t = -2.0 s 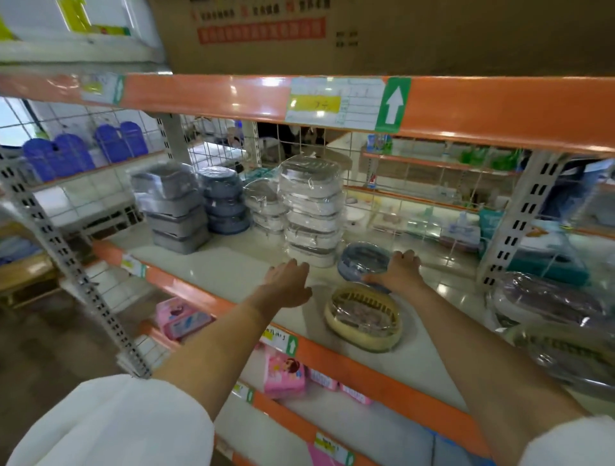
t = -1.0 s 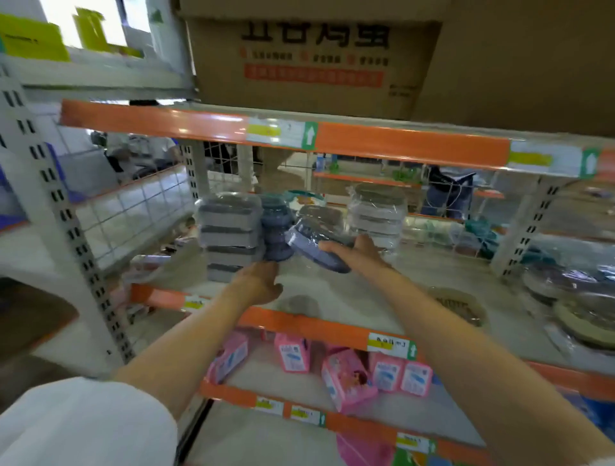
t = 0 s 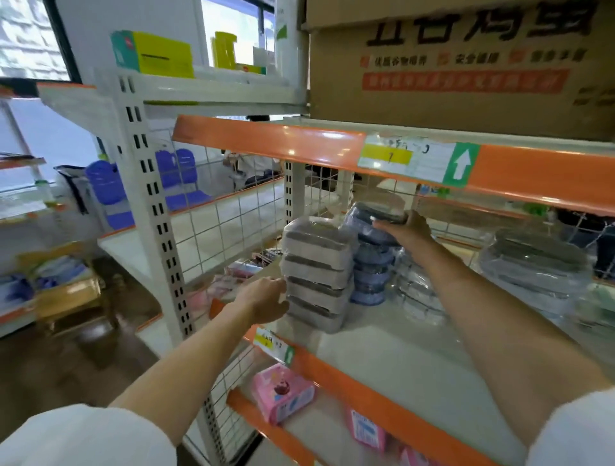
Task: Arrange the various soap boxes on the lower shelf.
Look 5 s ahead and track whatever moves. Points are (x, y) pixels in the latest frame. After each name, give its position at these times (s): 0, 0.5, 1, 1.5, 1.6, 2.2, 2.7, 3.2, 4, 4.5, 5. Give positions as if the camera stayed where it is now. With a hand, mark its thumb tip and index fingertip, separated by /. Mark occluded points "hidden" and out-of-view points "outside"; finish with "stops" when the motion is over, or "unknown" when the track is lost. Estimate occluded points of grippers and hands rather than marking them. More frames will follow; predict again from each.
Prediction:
left hand: (289, 298)/(287, 288) (292, 295)/(293, 287) (341, 334)/(338, 315) (503, 439)/(490, 405) outside/(545, 427) outside outside outside/(584, 394) outside/(571, 375) outside/(601, 390) outside
right hand: (368, 223)/(398, 218) (370, 234)/(393, 216) (413, 314)/(433, 284) outside outside outside outside outside outside outside outside

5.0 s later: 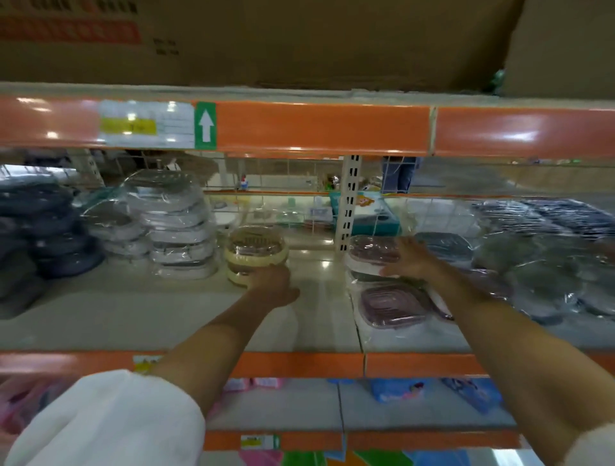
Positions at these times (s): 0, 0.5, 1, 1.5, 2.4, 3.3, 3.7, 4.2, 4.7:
white soap box with mauve lid: (373, 255) (368, 258) (412, 240) (372, 242) (355, 264) (356, 268) stops
white soap box with mauve lid: (394, 309) (394, 309) (394, 309) (394, 309) (394, 309) (362, 267) (351, 250) (353, 250) (358, 249)
white soap box with gray-green lid: (370, 277) (370, 277) (384, 272) (340, 281) (330, 293) (307, 298) (302, 294) (313, 297) (353, 300)
white soap box with blue lid: (445, 249) (445, 249) (445, 249) (445, 249) (445, 249) (445, 249) (445, 249) (445, 249) (426, 247)
left hand: (297, 287)/(282, 272) (319, 291)/(301, 283) (373, 278)/(356, 259) (339, 283)/(316, 269) (332, 287)/(312, 268) (326, 291)/(305, 272) (297, 288)/(277, 267) (285, 298)/(273, 287) (329, 309)/(312, 292)
right hand: (377, 272)/(392, 238) (368, 274)/(390, 242) (415, 257)/(436, 229) (375, 258)/(396, 222) (375, 279)/(363, 263) (367, 290)/(367, 252) (348, 259)/(369, 229) (360, 260)/(374, 234) (419, 251)/(429, 235)

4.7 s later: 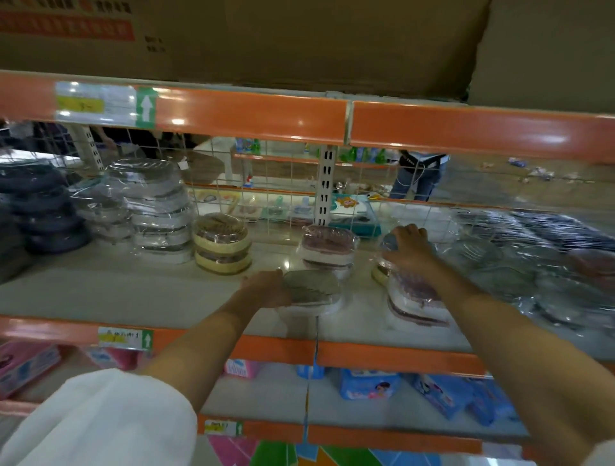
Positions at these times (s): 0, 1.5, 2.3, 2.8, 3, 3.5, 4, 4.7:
yellow oval soap box: (382, 273) (382, 273) (382, 273) (382, 273) (382, 273) (402, 265) (395, 234) (226, 224)
white soap box with gray-green lid: (311, 291) (330, 293) (330, 293) (336, 292) (338, 288) (338, 290) (330, 293) (330, 293)
white soap box with blue lid: (394, 247) (368, 233) (249, 287) (267, 287) stops
left hand: (289, 299)/(277, 282) (294, 277)/(290, 265) (257, 305)/(249, 264) (328, 285)/(324, 262) (356, 283)/(347, 263) (347, 282)/(336, 261) (328, 277)/(319, 257) (210, 268)/(211, 251)
right hand: (381, 249)/(394, 235) (368, 248)/(391, 221) (250, 306)/(272, 272) (375, 271)/(385, 266) (412, 257)/(424, 255) (415, 269)/(413, 265) (394, 241)/(405, 238) (222, 228)/(252, 204)

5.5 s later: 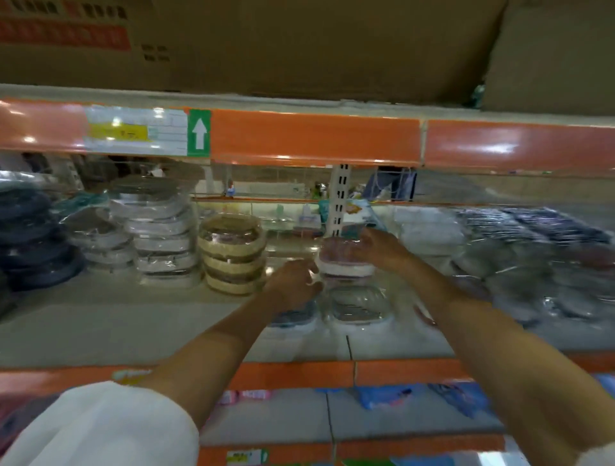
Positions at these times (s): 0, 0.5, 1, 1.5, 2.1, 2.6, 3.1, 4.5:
white soap box with mauve lid: (450, 296) (452, 295) (394, 260) (356, 240) (350, 237) (341, 238) (342, 247) (361, 246)
white soap box with mauve lid: (446, 321) (446, 321) (446, 321) (445, 313) (434, 306) (408, 228) (358, 220) (351, 221)
left hand: (317, 280)/(312, 272) (458, 315)/(428, 266) (406, 284)/(375, 241) (359, 257)/(333, 221) (349, 251)/(319, 228) (328, 242)/(308, 233) (327, 252)/(312, 231) (484, 294)/(466, 286)
right hand: (337, 247)/(346, 249) (485, 275)/(491, 272) (441, 256)/(440, 259) (426, 297)/(444, 301) (437, 325)/(433, 286) (402, 247)/(406, 220) (358, 239)/(375, 204) (549, 309)/(528, 276)

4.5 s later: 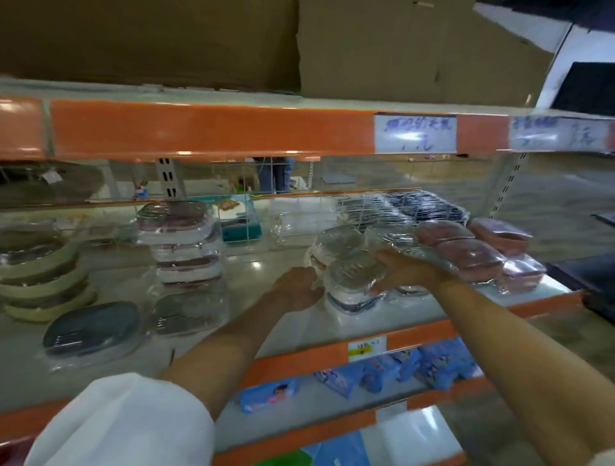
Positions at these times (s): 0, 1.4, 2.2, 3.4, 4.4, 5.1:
white soap box with gray-green lid: (355, 275) (190, 297) (184, 308) stops
white soap box with gray-green lid: (337, 244) (337, 244) (343, 244) (247, 261) (178, 281) (178, 281)
white soap box with blue lid: (353, 301) (353, 301) (353, 301) (324, 285) (170, 262) (57, 319)
left hand: (321, 284)/(312, 277) (159, 273)/(166, 267) (353, 262)/(318, 235) (259, 273)/(217, 253) (134, 312)/(113, 278) outside
right hand: (375, 292)/(365, 261) (208, 301)/(225, 264) (370, 266)/(379, 260) (320, 301)/(318, 262) (133, 276)/(193, 242) (30, 339)/(69, 273)

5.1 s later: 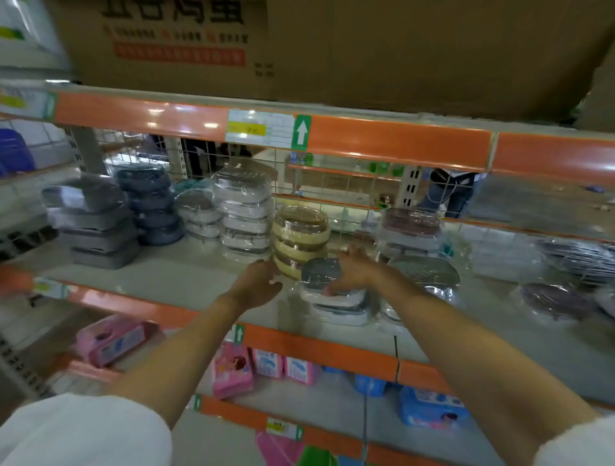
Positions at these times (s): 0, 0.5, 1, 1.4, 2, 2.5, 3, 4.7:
white soap box with blue lid: (332, 282) (342, 282) (355, 286) stops
white soap box with gray-green lid: outside outside outside outside outside outside (611, 320) (478, 289)
white soap box with gray-green lid: outside outside outside outside outside outside outside (511, 280)
left hand: (277, 280)/(276, 269) (295, 271)/(298, 263) (386, 291)/(373, 282) (538, 336)/(517, 316) outside outside outside/(613, 307) (482, 279)/(465, 261)
right hand: (322, 290)/(338, 250) (338, 284)/(348, 263) (443, 292)/(447, 260) (604, 368)/(601, 314) outside outside outside (533, 292)/(538, 261)

